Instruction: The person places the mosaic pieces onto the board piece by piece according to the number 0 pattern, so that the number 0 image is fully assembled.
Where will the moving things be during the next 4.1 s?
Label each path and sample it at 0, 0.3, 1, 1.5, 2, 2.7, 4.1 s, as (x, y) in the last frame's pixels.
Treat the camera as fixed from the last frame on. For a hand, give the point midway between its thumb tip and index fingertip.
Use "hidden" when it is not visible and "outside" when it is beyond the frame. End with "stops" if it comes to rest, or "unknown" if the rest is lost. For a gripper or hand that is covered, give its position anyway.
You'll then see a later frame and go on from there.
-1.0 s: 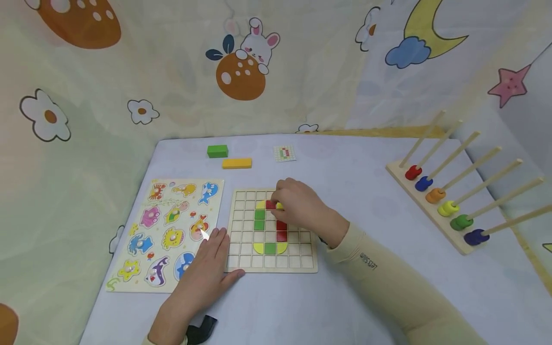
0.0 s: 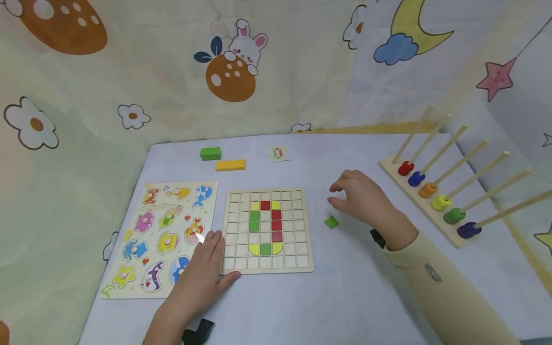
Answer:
small green square mosaic tile: (331, 222) (331, 222) (332, 221) (329, 219) (302, 216) (254, 232) (253, 238)
right hand: (333, 199) (336, 215) (337, 225) (335, 222) (307, 220) (260, 236) (261, 240)

